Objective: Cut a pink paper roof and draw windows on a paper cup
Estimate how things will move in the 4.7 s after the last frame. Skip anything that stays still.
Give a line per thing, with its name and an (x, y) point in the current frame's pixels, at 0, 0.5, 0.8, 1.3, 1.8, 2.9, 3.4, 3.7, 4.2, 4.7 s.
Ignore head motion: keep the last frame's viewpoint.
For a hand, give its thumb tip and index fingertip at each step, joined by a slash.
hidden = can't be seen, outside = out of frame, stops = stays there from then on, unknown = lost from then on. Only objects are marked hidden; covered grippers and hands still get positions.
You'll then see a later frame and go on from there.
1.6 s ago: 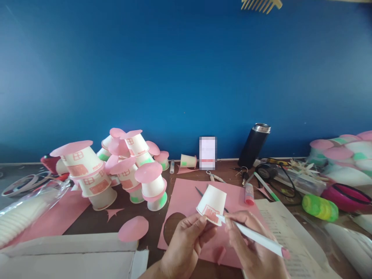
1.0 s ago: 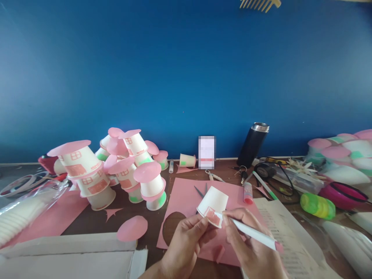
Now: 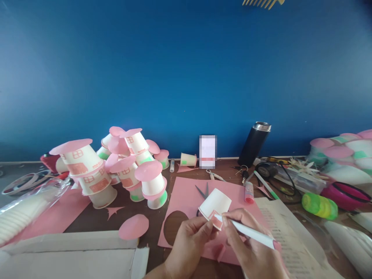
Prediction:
left hand: (216, 219)/(223, 232) (214, 221)/(220, 236) (214, 221)/(221, 235) (214, 221)/(217, 237) (213, 220)/(217, 235) (214, 221)/(218, 238) (213, 217)/(220, 229) (210, 216)/(218, 223) stops

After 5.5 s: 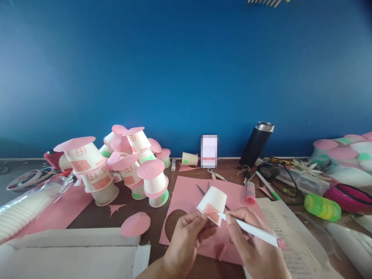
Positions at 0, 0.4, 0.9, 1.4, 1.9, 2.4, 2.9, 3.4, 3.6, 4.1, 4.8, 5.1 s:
white marker with pink end: (252, 229) (252, 230) (254, 233) (252, 231) (252, 234) (255, 230) (254, 229) (253, 231) (253, 233) (249, 236) (251, 235) (253, 234)
left hand: (207, 213)/(214, 216) (207, 213)/(214, 217) (209, 215)/(217, 221) (211, 216)/(221, 223) (211, 217)/(220, 221) (204, 211)/(211, 215) (205, 212)/(212, 216) (213, 217)/(221, 225) (209, 215)/(217, 219) (206, 212)/(212, 215) (207, 213)/(214, 218) (208, 214)/(216, 218)
right hand: (228, 219)/(228, 222) (227, 218)/(228, 221) (229, 220)/(228, 220) (228, 220)/(228, 221) (227, 223)/(226, 224) (228, 218)/(230, 221) (228, 218)/(229, 222) (229, 219)/(228, 221) (228, 221)/(228, 223) (224, 226)/(224, 228) (225, 224)/(226, 229) (228, 221)/(228, 223)

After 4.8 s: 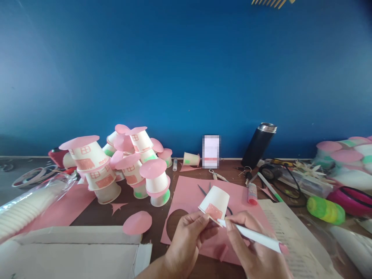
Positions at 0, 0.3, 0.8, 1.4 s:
left hand: (209, 213)/(216, 218) (210, 214)/(218, 218) (211, 214)/(220, 219) (217, 217)/(227, 224)
right hand: (227, 224)/(228, 229) (230, 221)/(230, 223) (230, 222)/(229, 225) (228, 225)/(224, 220)

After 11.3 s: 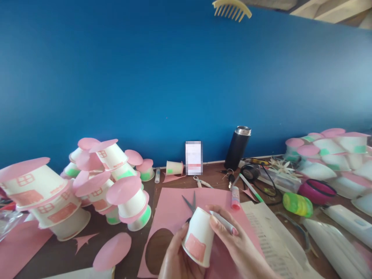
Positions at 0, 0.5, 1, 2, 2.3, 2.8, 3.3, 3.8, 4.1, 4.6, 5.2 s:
white paper cup with pink door: (199, 236) (210, 225) (205, 221) (202, 219) (204, 221) stops
white marker with pink end: (224, 222) (236, 219) (253, 222) (247, 238) stops
left hand: (190, 224)/(196, 220) (211, 244)/(214, 240) (205, 236)/(206, 240) (206, 234)/(207, 240) (207, 236)/(207, 243) (208, 237)/(209, 245) (208, 236)/(209, 242) stops
right hand: (214, 216)/(209, 209) (222, 208)/(218, 202) (238, 208)/(233, 196) (225, 225)/(225, 223) stops

